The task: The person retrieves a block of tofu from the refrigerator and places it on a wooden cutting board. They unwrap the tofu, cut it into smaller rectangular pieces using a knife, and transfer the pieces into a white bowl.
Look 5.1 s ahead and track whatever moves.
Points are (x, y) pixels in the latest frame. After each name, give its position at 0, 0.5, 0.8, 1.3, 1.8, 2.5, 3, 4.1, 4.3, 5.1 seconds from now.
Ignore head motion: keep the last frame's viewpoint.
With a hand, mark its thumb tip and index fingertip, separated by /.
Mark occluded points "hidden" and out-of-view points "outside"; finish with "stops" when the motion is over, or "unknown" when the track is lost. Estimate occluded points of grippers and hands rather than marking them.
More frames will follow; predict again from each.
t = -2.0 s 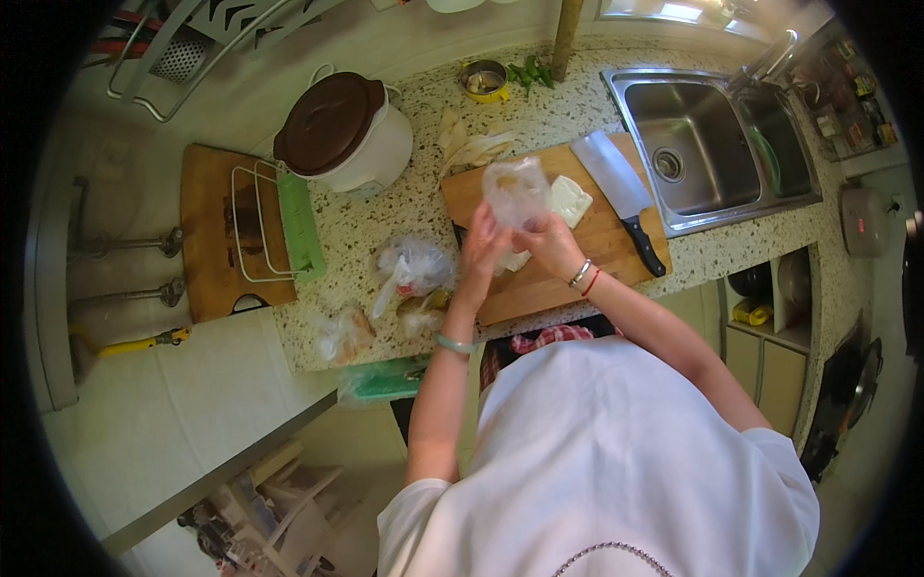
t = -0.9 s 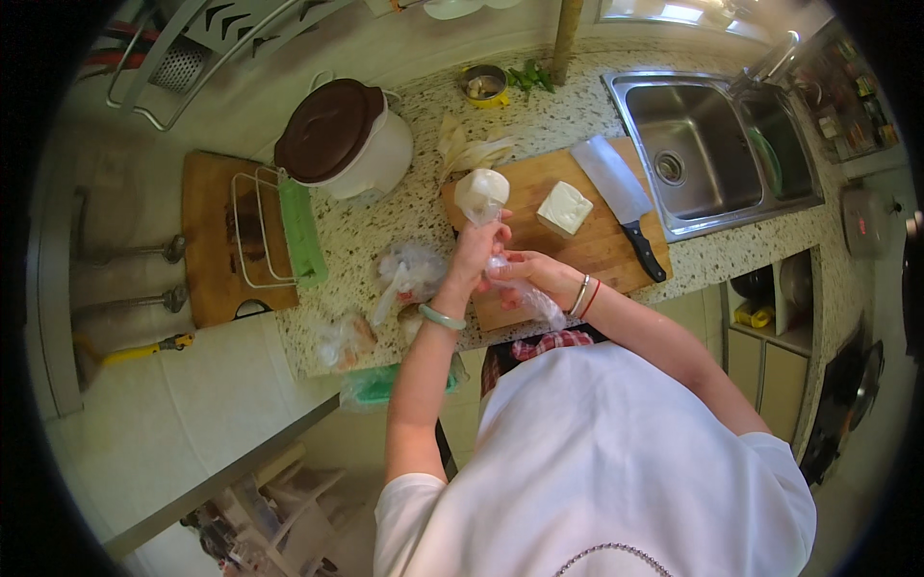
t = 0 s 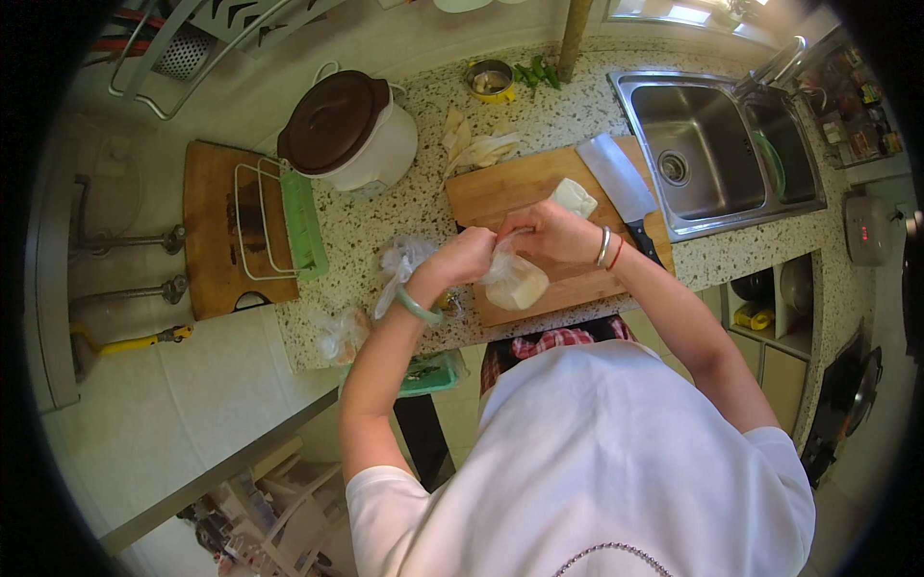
tofu in clear plastic bag: (514, 281) (496, 251) (497, 247) (496, 246) (505, 250) (506, 254) (506, 252) (517, 245) (517, 258) (452, 420)
left hand: (502, 263)/(501, 256) (507, 275)/(516, 271) (499, 260)/(508, 268) (501, 263)/(508, 264) (504, 268)/(508, 263) (505, 271)/(501, 268) (515, 273)/(498, 258) (519, 265)/(514, 241) (494, 262)/(478, 238) (425, 425)/(435, 396)
right hand: (509, 246)/(504, 241) (512, 264)/(512, 272) (516, 259)/(522, 260) (512, 262)/(521, 252) (513, 271)/(528, 266) (525, 268)/(533, 264) (517, 270)/(527, 264) (525, 259)/(529, 263) (529, 264)/(533, 265) (443, 425)/(424, 391)

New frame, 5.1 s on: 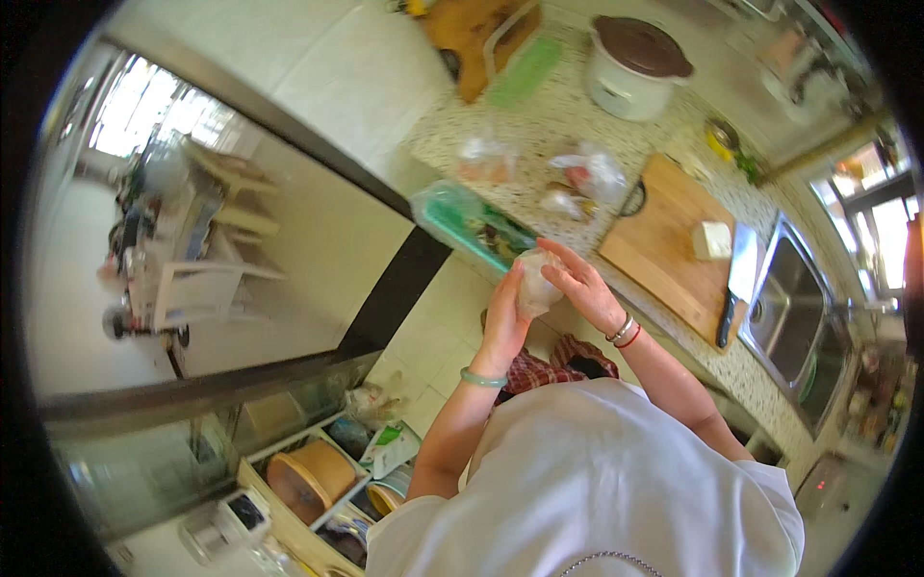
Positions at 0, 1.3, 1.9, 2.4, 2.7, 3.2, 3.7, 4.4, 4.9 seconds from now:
tofu in clear plastic bag: (537, 281) (246, 180) (246, 153) (235, 160) (227, 170) (217, 148) (210, 91) outside outside
refrigerator door: hidden (301, 38) (303, 17) (278, 43) (242, 104) (300, 137) (133, 127) stops
left hand: (513, 265)/(535, 255) (237, 182)/(248, 176) (241, 150)/(252, 146) (231, 161)/(240, 153) (225, 160)/(233, 162) (215, 138)/(224, 138) (206, 84)/(216, 80) (167, 46)/(176, 31) (182, 51)/(189, 39)
right hand: (543, 271)/(541, 240) (296, 138)/(293, 139) (297, 132)/(298, 130) (295, 165)/(297, 161) (281, 210)/(285, 208) (307, 256)/(311, 258) (207, 105)/(215, 95) outside unknown

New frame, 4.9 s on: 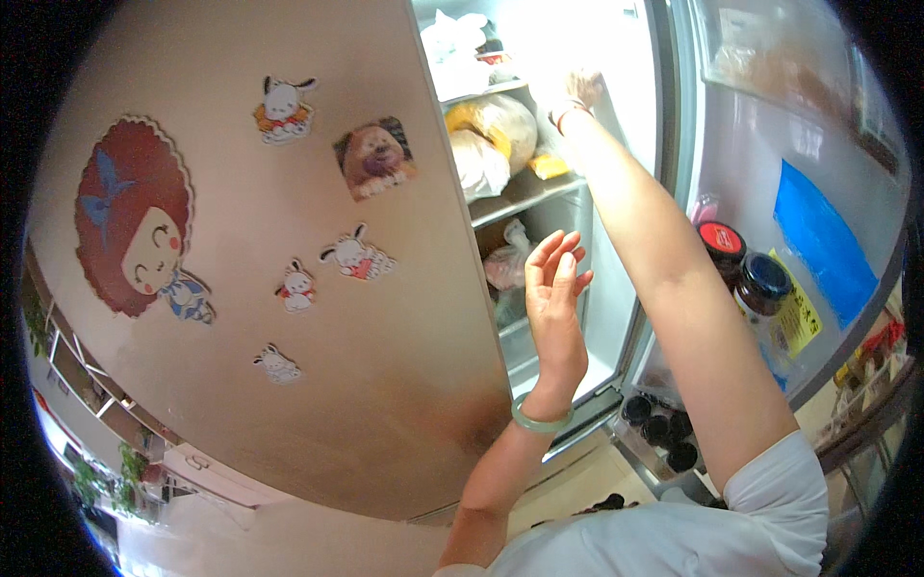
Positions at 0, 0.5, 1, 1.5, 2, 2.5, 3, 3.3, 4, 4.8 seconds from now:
refrigerator door: (787, 252) (787, 252) (787, 252) (734, 318) (720, 334) (571, 314) (510, 295) (510, 295) hidden hidden
left hand: (568, 254)/(560, 233) (581, 306)/(574, 283) (644, 423)/(656, 431) (729, 469)/(734, 466) (718, 488)/(721, 483) (592, 469)/(598, 464) (542, 449)/(552, 447) (600, 455)/(605, 456) (768, 347)/(768, 346) (813, 287)/(813, 295)
right hand: (539, 65)/(568, 53) (527, 79)/(551, 70) (623, 460)/(611, 466) (723, 423)/(716, 431) (676, 470)/(672, 477) (583, 468)/(574, 472) (556, 455)/(549, 460) (609, 440)/(603, 447) (776, 346)/(765, 343) (839, 345)/(836, 341)

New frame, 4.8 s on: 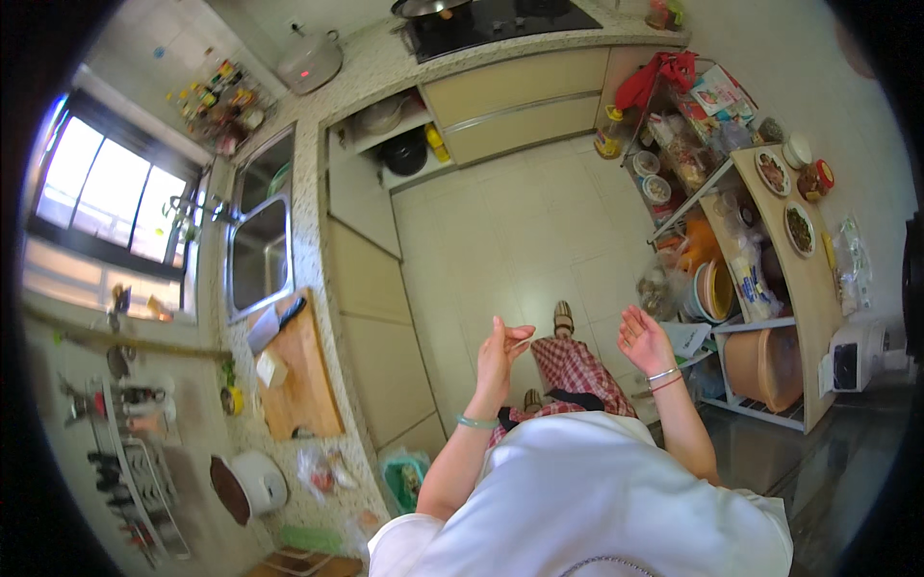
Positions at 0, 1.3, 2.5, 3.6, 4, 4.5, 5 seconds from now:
pull-out dish drawer: (515, 85) (506, 92) (527, 100) (523, 112) (523, 112) (525, 104) (516, 106)
white bowl with pink flowers: hidden hidden hidden hidden hidden (580, 86) (537, 76)
left hand: (505, 322)/(520, 323) (472, 97)/(477, 101) (493, 108)/(499, 117) (528, 110)/(537, 119) (519, 119)/(529, 129) (499, 120)/(511, 127) (499, 120)/(509, 123)
right hand: (641, 311)/(630, 305) (558, 72)/(539, 77) (561, 81)/(565, 106) (590, 101)/(594, 100) (588, 100)/(591, 99) (595, 90)/(586, 73) (551, 66)/(556, 81)

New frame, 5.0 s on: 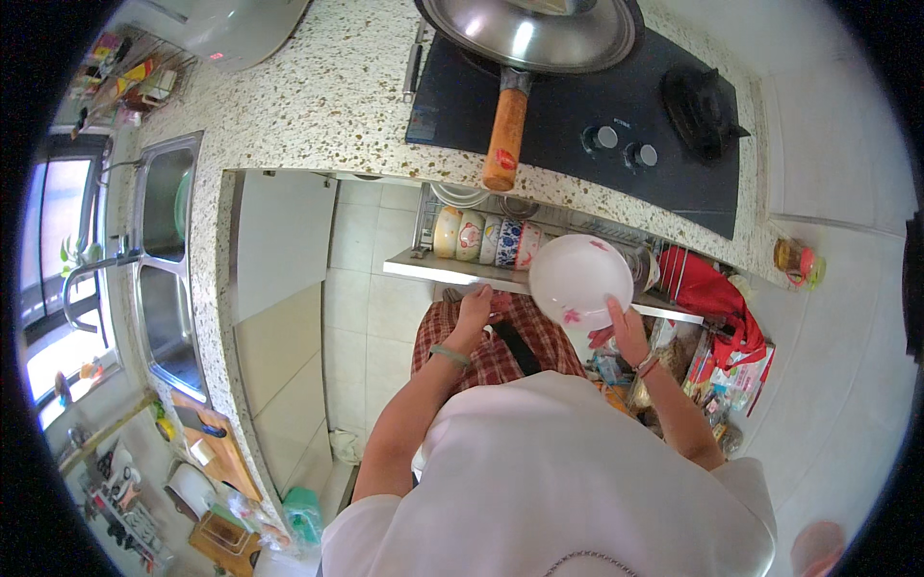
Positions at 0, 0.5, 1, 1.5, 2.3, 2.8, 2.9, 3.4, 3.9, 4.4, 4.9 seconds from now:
bare white tofu block: (199, 450) (199, 450) (199, 450) (199, 450) (199, 450) (199, 450) (199, 450) (199, 450) (199, 450) (199, 450) (203, 432)
cleaver with black handle: (196, 423) (196, 423) (196, 423) (196, 423) (196, 423) (196, 423) (196, 423) (189, 412) (191, 410) (180, 404) (173, 408)
pull-out dish drawer: (525, 274) (498, 218) (502, 199) (463, 191) hidden hidden hidden hidden hidden hidden hidden
white bowl with pink flowers: (580, 283) (558, 258) (572, 243) (496, 254) (243, 441) (212, 478) (209, 475) (206, 462) stops
left hand: (488, 284)/(500, 290) (514, 248)/(510, 236) (519, 219)/(513, 200) (455, 237)/(464, 229) (276, 451)/(278, 442) (242, 484)/(243, 481) (237, 482)/(238, 479) (230, 468)/(232, 466) (228, 468)/(231, 464) (230, 468)/(235, 466) (223, 424)/(194, 420)
right hand: (608, 302)/(595, 311) (596, 273)/(580, 285) (610, 252)/(595, 276) (545, 251)/(539, 275) (242, 405)/(267, 409) (226, 405)/(221, 399) (225, 409)/(215, 400) (233, 411)/(219, 398) (234, 407)/(222, 395) (216, 398)/(212, 389) (205, 401)/(208, 397)

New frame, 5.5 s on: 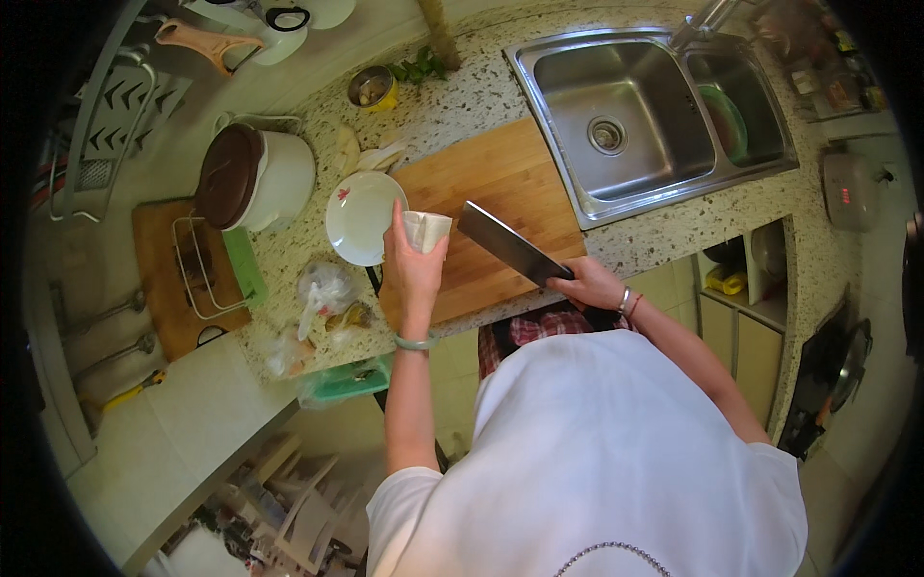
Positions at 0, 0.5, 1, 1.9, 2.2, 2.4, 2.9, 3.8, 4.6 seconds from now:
bare white tofu block: (426, 232) (442, 245) (480, 239) (472, 243) (472, 243) (479, 241) (502, 227) (482, 227) (497, 222)
cleaver with black handle: (513, 247) (612, 186) (562, 214) (656, 216) (680, 196) (630, 195) (543, 219) (561, 222) (549, 222)
left hand: (443, 237)/(396, 200) (459, 254)/(417, 211) (494, 256)/(477, 208) (639, 199)/(626, 155) (554, 214)/(549, 192) (501, 263)/(451, 218) (516, 239)/(483, 201) (485, 226)/(463, 201) (514, 235)/(477, 193)
right hand: (549, 283)/(554, 288) (619, 225)/(627, 239) (585, 258)/(597, 273) (663, 262)/(670, 219) (680, 240)/(675, 257) (643, 240)/(638, 253) (588, 263)/(588, 258) (597, 266)/(598, 271) (590, 270)/(589, 262)

